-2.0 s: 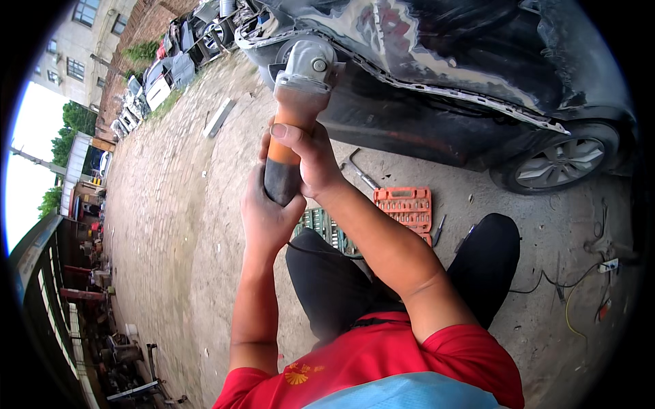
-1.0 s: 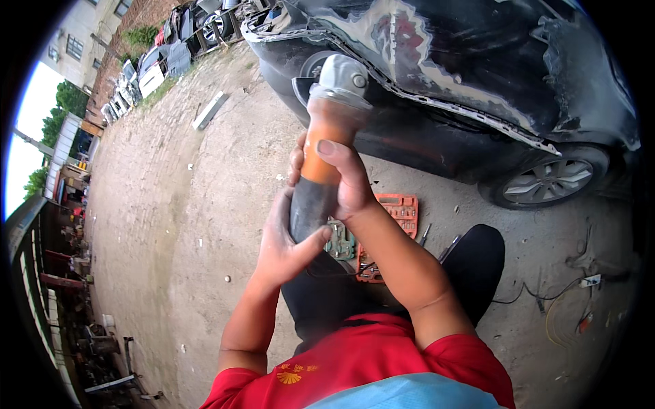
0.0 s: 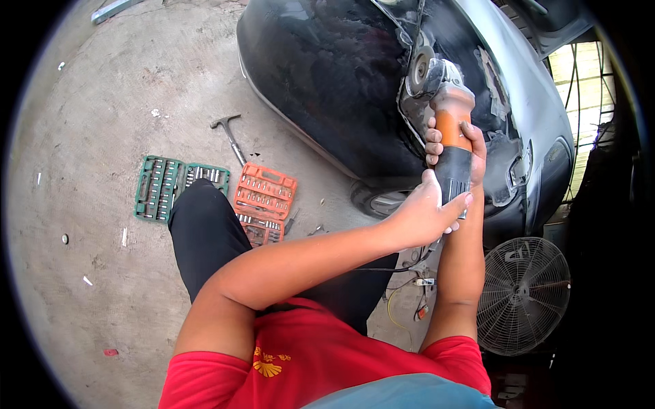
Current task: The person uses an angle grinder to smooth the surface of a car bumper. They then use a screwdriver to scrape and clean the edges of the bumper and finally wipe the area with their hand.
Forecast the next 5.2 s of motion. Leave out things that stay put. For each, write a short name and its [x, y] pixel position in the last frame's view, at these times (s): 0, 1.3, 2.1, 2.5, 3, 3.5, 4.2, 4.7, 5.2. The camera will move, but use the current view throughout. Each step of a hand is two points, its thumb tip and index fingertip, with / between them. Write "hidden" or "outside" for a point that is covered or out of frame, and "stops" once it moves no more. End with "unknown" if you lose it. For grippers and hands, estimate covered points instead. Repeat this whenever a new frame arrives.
orange and black angle grinder: [452, 130] [449, 124] [444, 117] [397, 152] [381, 133] [370, 117] [374, 134] [368, 86] [337, 148]
left hand: [467, 198]/[444, 189] [472, 185]/[458, 181] [469, 180]/[455, 175] [395, 220]/[381, 194] [367, 204]/[361, 179] [356, 187]/[350, 163] [353, 204]/[347, 175] [348, 171]/[332, 141] [304, 210]/[298, 180]
right hand: [468, 122]/[431, 119] [462, 114]/[428, 118] [460, 104]/[422, 108] [392, 150]/[381, 146] [372, 133]/[367, 129] [357, 119]/[361, 112] [371, 135]/[363, 127] [360, 81]/[348, 84] [333, 145]/[331, 141]

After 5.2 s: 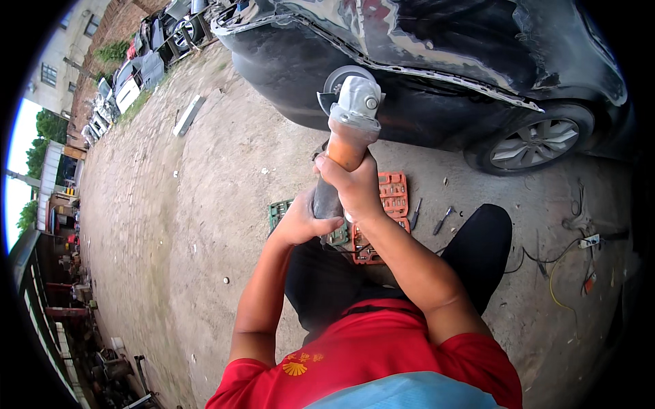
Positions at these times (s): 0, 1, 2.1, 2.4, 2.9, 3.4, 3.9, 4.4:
orange and black angle grinder: [345, 151] [330, 127] [345, 142] [338, 136] [336, 135] [329, 132] [320, 124] [310, 125]
left hand: [340, 222]/[338, 194] [354, 184]/[341, 159] [356, 193]/[344, 168] [355, 190]/[342, 168] [355, 190]/[342, 167] [347, 186]/[333, 163] [339, 182]/[320, 161] [334, 183]/[315, 163]
right hand: [318, 160]/[327, 152] [305, 136]/[327, 121] [318, 145]/[340, 130] [315, 143]/[332, 130] [311, 142]/[331, 128] [303, 139]/[325, 126] [293, 135]/[308, 123] [286, 133]/[299, 124]

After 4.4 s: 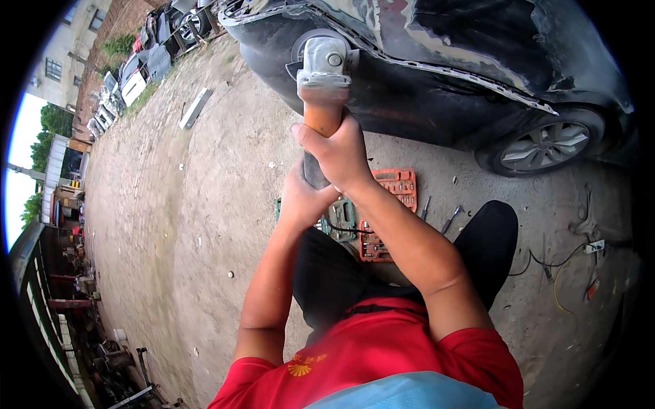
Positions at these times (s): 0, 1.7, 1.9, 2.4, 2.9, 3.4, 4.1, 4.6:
orange and black angle grinder: [322, 118] [345, 134] [350, 127] [391, 154] [401, 154] [344, 119] [352, 133] [297, 100]
left hand: [346, 179]/[326, 157] [361, 188]/[344, 167] [366, 186]/[348, 164] [407, 206]/[395, 176] [402, 221]/[392, 178] [354, 199]/[340, 160] [356, 216]/[345, 175] [328, 187]/[316, 157]
right hand: [297, 125]/[311, 117] [321, 140]/[337, 131] [324, 138]/[339, 127] [367, 161]/[385, 145] [380, 159]/[381, 151] [321, 121]/[323, 123] [328, 133]/[328, 136] [271, 114]/[282, 118]

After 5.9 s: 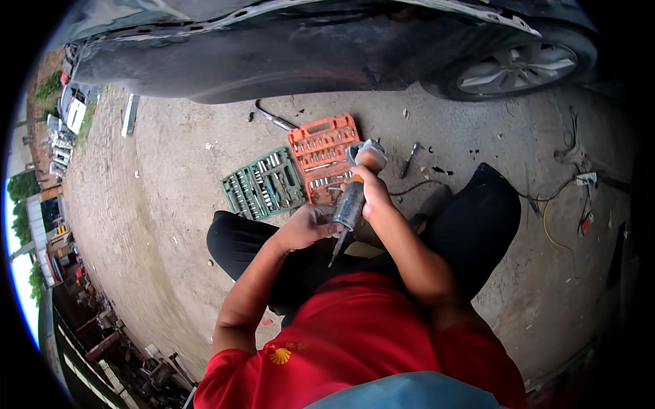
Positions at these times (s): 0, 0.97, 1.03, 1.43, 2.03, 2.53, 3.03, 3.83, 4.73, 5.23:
orange and black angle grinder: [357, 184] [384, 117] [381, 114] [377, 94] [388, 107] [388, 107] [388, 107] [388, 107] hidden hidden
green-handled screwdriver: hidden hidden hidden hidden [458, 290] [474, 277] [560, 161] [168, 36] [143, 14] [142, 17]
left hand: [342, 232]/[346, 221] [398, 146]/[384, 148] [394, 139]/[377, 138] [387, 116]/[358, 116] [362, 130]/[352, 135] [342, 162]/[333, 148] [164, 57]/[124, 26] [199, 62]/[145, 59] [215, 50]/[139, 69] [216, 50]/[139, 71]
right hand: [353, 167]/[352, 172] [528, 244]/[527, 210] [570, 272]/[570, 234] [516, 254]/[518, 249] [437, 276]/[439, 281] [470, 265]/[469, 265] [540, 154]/[543, 117] [222, 31]/[203, 15] [239, 30]/[210, 21] [236, 31]/[209, 18]

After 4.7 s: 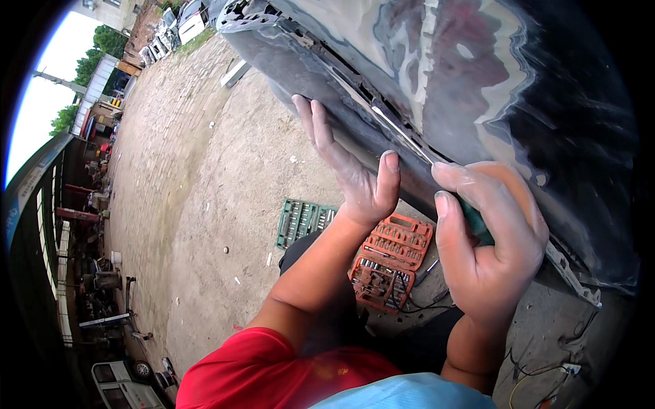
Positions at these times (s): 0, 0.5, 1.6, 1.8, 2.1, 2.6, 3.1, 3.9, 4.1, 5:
green-handled screwdriver: [442, 172] [436, 172] [425, 184] [414, 188] [424, 189] [419, 190] [414, 185] [406, 177] [408, 185] [412, 173]
right hand: [453, 200]/[444, 175] [450, 199]/[446, 171] [430, 182]/[433, 163] [426, 185]/[428, 164] [435, 183]/[439, 160] [423, 182]/[427, 161] [429, 176]/[432, 158] [414, 168]/[415, 146] [407, 168]/[410, 144] [419, 168]/[420, 145]

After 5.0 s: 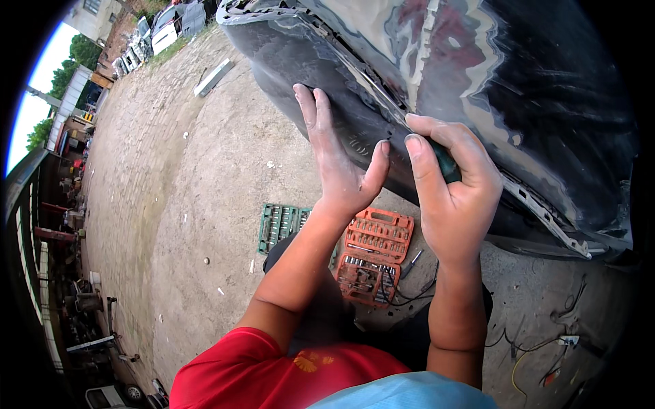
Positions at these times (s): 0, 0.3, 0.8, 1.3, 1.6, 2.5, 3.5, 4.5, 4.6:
green-handled screwdriver: [420, 133] [399, 118] [397, 101] [399, 99] [391, 94] [431, 137] [449, 164] [476, 177] [490, 174]
left hand: [383, 144]/[315, 89] [381, 143]/[317, 89] [376, 144]/[315, 90] [369, 150]/[320, 90] [366, 152]/[316, 92] [372, 149]/[319, 89] [375, 144]/[316, 88] [413, 182]/[418, 178] [402, 165]/[409, 146]
right hand: [414, 142]/[414, 123] [394, 127]/[393, 105] [392, 107]/[390, 89] [393, 105]/[391, 86] [377, 93]/[376, 77] [437, 146]/[433, 126] [465, 179]/[453, 159] [489, 194]/[483, 172] [505, 192]/[497, 170]

